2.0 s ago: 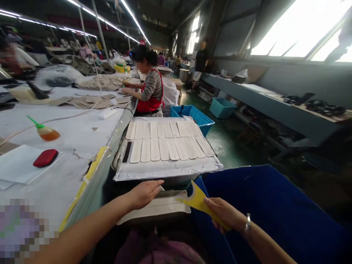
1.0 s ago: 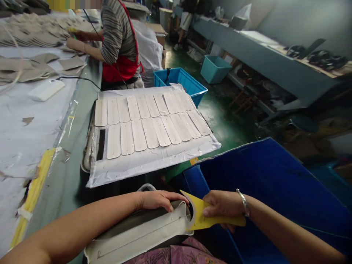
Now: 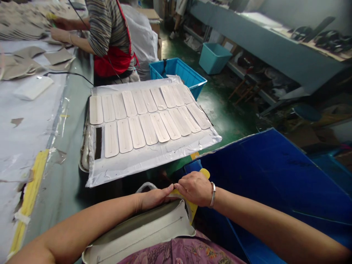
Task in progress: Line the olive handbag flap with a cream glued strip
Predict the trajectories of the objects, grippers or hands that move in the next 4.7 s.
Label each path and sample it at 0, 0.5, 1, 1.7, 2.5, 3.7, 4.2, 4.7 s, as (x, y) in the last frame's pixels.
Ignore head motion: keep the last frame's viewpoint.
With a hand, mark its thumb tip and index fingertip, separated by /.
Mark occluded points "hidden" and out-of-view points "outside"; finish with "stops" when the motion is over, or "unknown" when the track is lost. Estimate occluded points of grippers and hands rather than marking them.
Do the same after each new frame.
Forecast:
yellow plastic forked scraper tool: (194, 195) (195, 197) (197, 207) (218, 207) (210, 229) (196, 231) (216, 206) (199, 190)
left hand: (174, 183)/(186, 205) (177, 192)/(175, 208) (182, 201)/(188, 205) (184, 198)/(181, 202) (179, 224)/(177, 190) (176, 241)/(178, 188) (183, 229)/(172, 192) (184, 225)/(177, 194)
right hand: (175, 185)/(183, 190) (175, 187)/(183, 193) (178, 192)/(185, 199) (207, 189)/(215, 208) (201, 227)/(200, 225) (184, 221)/(186, 224) (210, 200)/(205, 187) (190, 183)/(187, 175)

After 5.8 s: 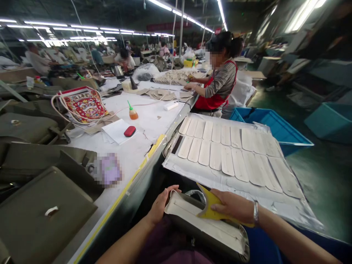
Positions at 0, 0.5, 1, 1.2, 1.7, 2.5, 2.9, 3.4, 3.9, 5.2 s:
olive handbag with cream strip: (205, 229) (200, 222) (202, 222) (203, 222) (202, 215) (199, 226) (202, 229) (199, 226) (203, 223) (210, 230)
yellow plastic forked scraper tool: (220, 210) (183, 188) (179, 187) (182, 189) (194, 199) (204, 255) (178, 255) (163, 245) (163, 232) (170, 239)
left hand: (165, 188)/(176, 187) (157, 188)/(173, 185) (159, 194)/(167, 198) (168, 206)/(167, 198) (172, 192)/(176, 188) (171, 193)/(172, 196) (162, 189)/(176, 187) (154, 192)/(173, 189) (160, 188)/(175, 189) (192, 200)/(182, 197)
right hand: (210, 208)/(208, 201) (169, 181)/(176, 186) (164, 188)/(171, 189) (166, 190)/(172, 191) (176, 193)/(177, 197) (198, 233)/(196, 230) (176, 230)/(178, 231) (169, 219)/(159, 229) (169, 216)/(159, 225) (174, 217)/(173, 232)

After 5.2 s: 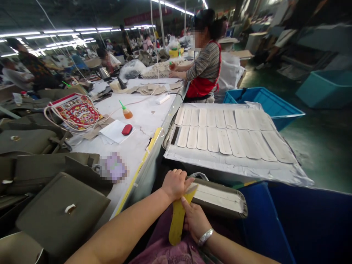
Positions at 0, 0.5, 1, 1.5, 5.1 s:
olive handbag with cream strip: (213, 199) (206, 196) (208, 198) (210, 200) (202, 195)
yellow plastic forked scraper tool: (179, 213) (207, 217) (190, 166) (177, 162) (139, 162)
left hand: (194, 178)/(186, 179) (170, 178)/(175, 172) (173, 183)/(176, 172) (173, 179)/(178, 173) (159, 199)/(158, 189)
right hand: (181, 195)/(182, 207) (211, 202)/(201, 202) (179, 164)/(180, 171) (164, 162)/(166, 170) outside/(286, 253)

